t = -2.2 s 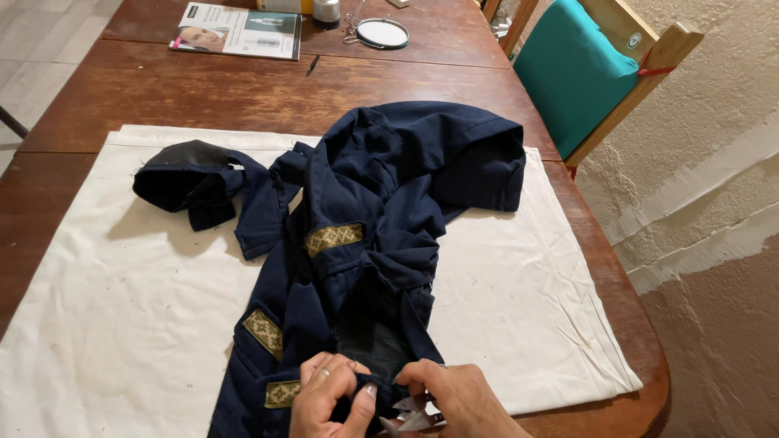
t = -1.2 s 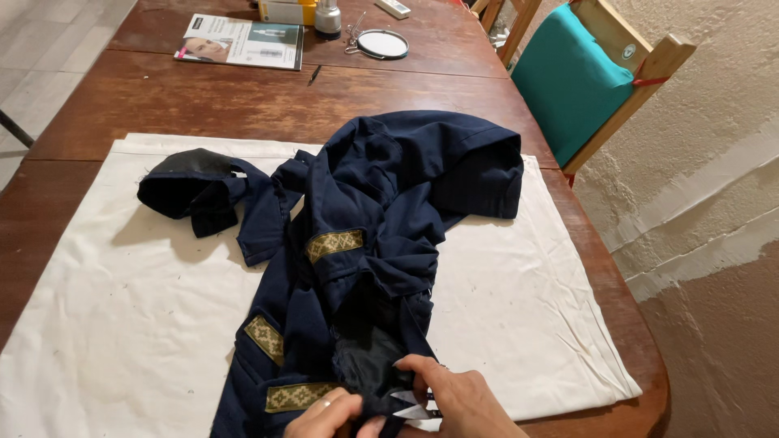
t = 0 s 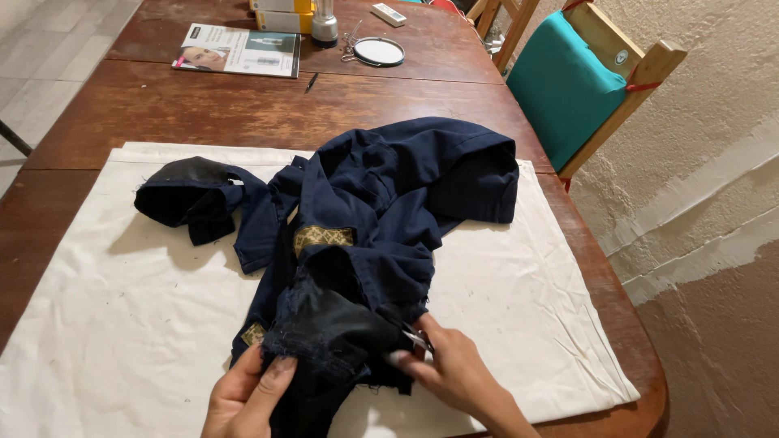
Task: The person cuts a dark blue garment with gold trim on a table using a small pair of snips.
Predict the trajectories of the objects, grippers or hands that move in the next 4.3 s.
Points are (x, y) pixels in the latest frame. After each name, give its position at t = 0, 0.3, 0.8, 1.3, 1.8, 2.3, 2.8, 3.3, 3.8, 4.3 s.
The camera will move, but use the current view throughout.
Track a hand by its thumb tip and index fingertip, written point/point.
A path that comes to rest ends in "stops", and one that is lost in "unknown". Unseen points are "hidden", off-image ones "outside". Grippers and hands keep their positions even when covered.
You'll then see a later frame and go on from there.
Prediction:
dark blue garment with gold trim: (369, 249) (370, 243) (369, 257) (380, 252) (378, 249) (396, 244) (403, 239) (404, 238) (396, 238) (390, 245)
small thread snips: (420, 341) (449, 231) (298, 156) (416, 258) (422, 239) (465, 335) (481, 374) (464, 362) (382, 283) (432, 314)
left hand: (289, 359)/(287, 328) (283, 360)/(282, 319) (394, 402)/(388, 384) unknown
right hand: (399, 358)/(418, 342) (449, 239)/(452, 239) (299, 176)/(321, 144) (388, 275)/(416, 259) (416, 249)/(430, 219) (464, 338)/(452, 320) (460, 379)/(459, 349) (456, 363)/(445, 337) (362, 286)/(365, 284) (430, 319)/(413, 326)

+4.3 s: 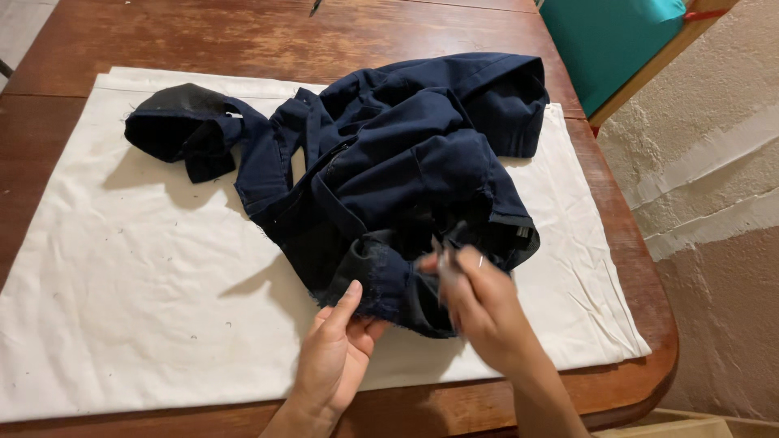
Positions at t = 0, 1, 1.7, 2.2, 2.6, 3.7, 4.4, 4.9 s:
small thread snips: (446, 262) (413, 312) (416, 319) (416, 325) (415, 323) (417, 324) (406, 317) (403, 333)
left hand: (357, 283)/(383, 277) (379, 299)/(402, 306) (383, 302)/(401, 313) (380, 310)/(388, 334) (387, 311)/(392, 313) (386, 315)/(388, 319) (383, 292)/(383, 283) (383, 291)/(380, 341)
right hand: (443, 267)/(424, 274) (399, 320)/(416, 340) (403, 329)/(414, 337) (406, 339)/(412, 345) (412, 342)/(416, 342) (403, 328)/(415, 345) (397, 323)/(402, 337) (415, 313)/(380, 346)

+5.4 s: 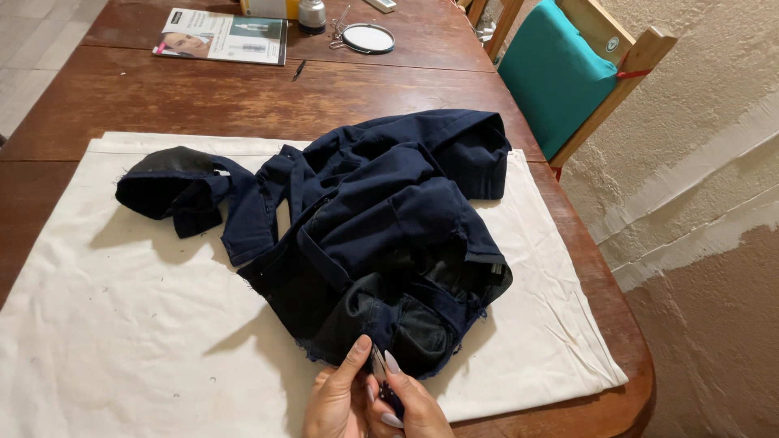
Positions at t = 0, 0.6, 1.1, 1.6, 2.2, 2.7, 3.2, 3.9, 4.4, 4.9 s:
left hand: (366, 336)/(368, 381) (364, 337)/(365, 381) (362, 338)/(367, 364) (362, 338)/(368, 369) (363, 338)/(369, 373) (358, 378)/(335, 389) (357, 362)/(344, 355) (360, 359)/(348, 353) (362, 382)/(349, 347) (368, 369)/(352, 347)
right hand: (391, 358)/(369, 391) (388, 358)/(371, 393) (390, 359)/(372, 401) (386, 359)/(375, 402) (386, 357)/(378, 400) (382, 355)/(375, 397) (384, 354)/(377, 396) (389, 354)/(373, 398) (397, 352)/(372, 394) (393, 350)/(388, 411)

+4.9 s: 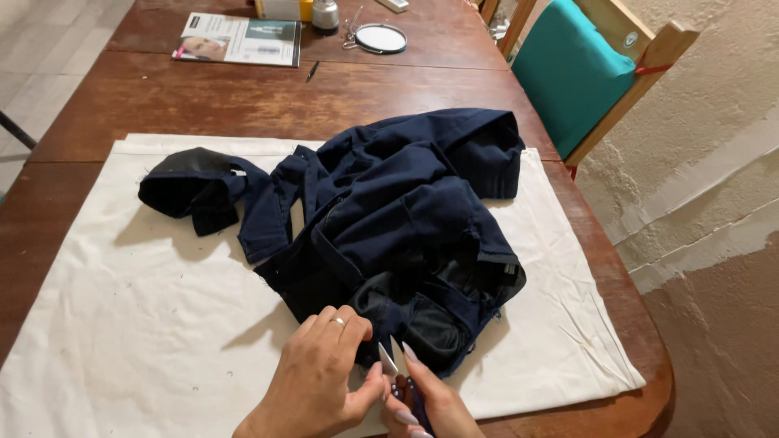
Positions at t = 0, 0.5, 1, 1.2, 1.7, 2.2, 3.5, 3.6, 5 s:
small thread snips: (397, 372) (397, 371) (396, 370) (397, 370) (397, 385) (413, 386) (469, 354) (468, 351) (462, 378)
left hand: (379, 365)/(364, 343) (374, 358)/(363, 337) (373, 354)/(362, 340) (376, 361)/(363, 338) (378, 363)/(368, 338) (385, 357)/(366, 343) (364, 345)/(357, 352) (369, 352)/(361, 357) (415, 362)/(404, 374)
right hand: (404, 347)/(400, 407) (403, 346)/(401, 407) (404, 345)/(396, 400) (406, 347)/(387, 392) (395, 398)/(375, 381) (400, 397)/(402, 401) (439, 358)/(446, 334) (438, 348)/(441, 328) (431, 378)/(439, 387)

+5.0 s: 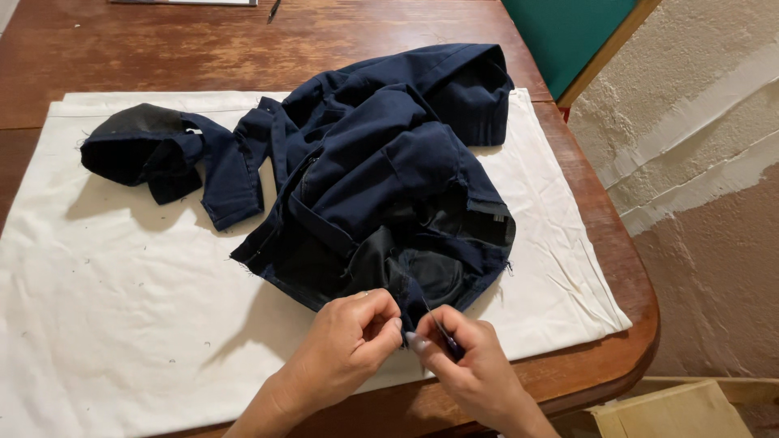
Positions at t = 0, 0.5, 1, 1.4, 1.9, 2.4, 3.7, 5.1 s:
dark blue garment with gold trim: (383, 185) (384, 185) (384, 185) (383, 184) (383, 187) (383, 186) (384, 186) (367, 164)
small thread snips: (446, 336) (435, 357) (428, 355) (425, 355) (424, 354) (424, 354) (427, 355) (447, 217)
left hand: (396, 323)/(385, 337) (394, 328)/(385, 338) (397, 329)/(385, 338) (395, 328)/(385, 339) (392, 327)/(385, 338) (397, 326)/(389, 338) (402, 336)/(390, 345) (320, 229)/(329, 200)
right hand: (414, 338)/(422, 347) (442, 337)/(404, 383) (434, 333)/(413, 384) (430, 343)/(408, 378) (430, 339)/(407, 376) (424, 343)/(412, 378) (424, 335)/(424, 386) (449, 245)/(447, 202)

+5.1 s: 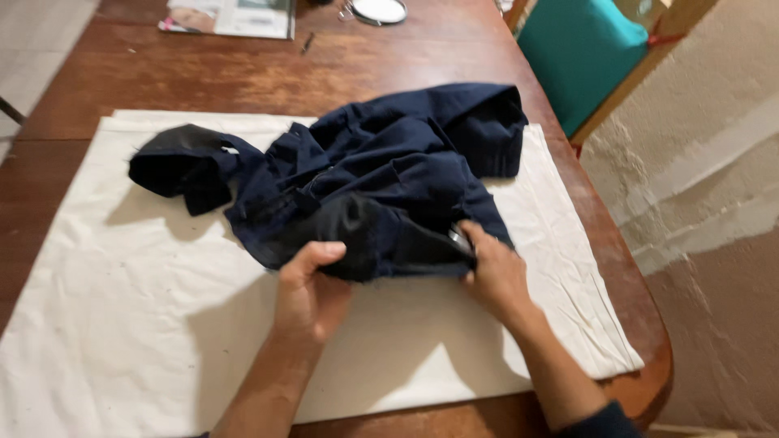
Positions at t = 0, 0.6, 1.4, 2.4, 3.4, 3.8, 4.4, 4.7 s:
dark blue garment with gold trim: (389, 186) (221, 138) (366, 178) (352, 174) (347, 179) (348, 175) (348, 171) (350, 167)
small thread snips: (461, 241) (330, 20) (511, 229) (435, 200) (403, 224) (416, 219) (403, 253) (413, 244)
left hand: (345, 244)/(354, 217) (232, 236)/(228, 220) (388, 350)/(381, 369) (237, 235)/(217, 191) (194, 232)/(199, 258) (183, 249)/(157, 243) (344, 245)/(344, 213) (320, 212)/(324, 190)
right hand: (462, 268)/(461, 226) (345, 54)/(329, 2) (484, 245)/(487, 231) (433, 213)/(444, 198) (405, 240)/(405, 222) (414, 233)/(412, 212) (388, 280)/(398, 240) (400, 269)/(410, 231)

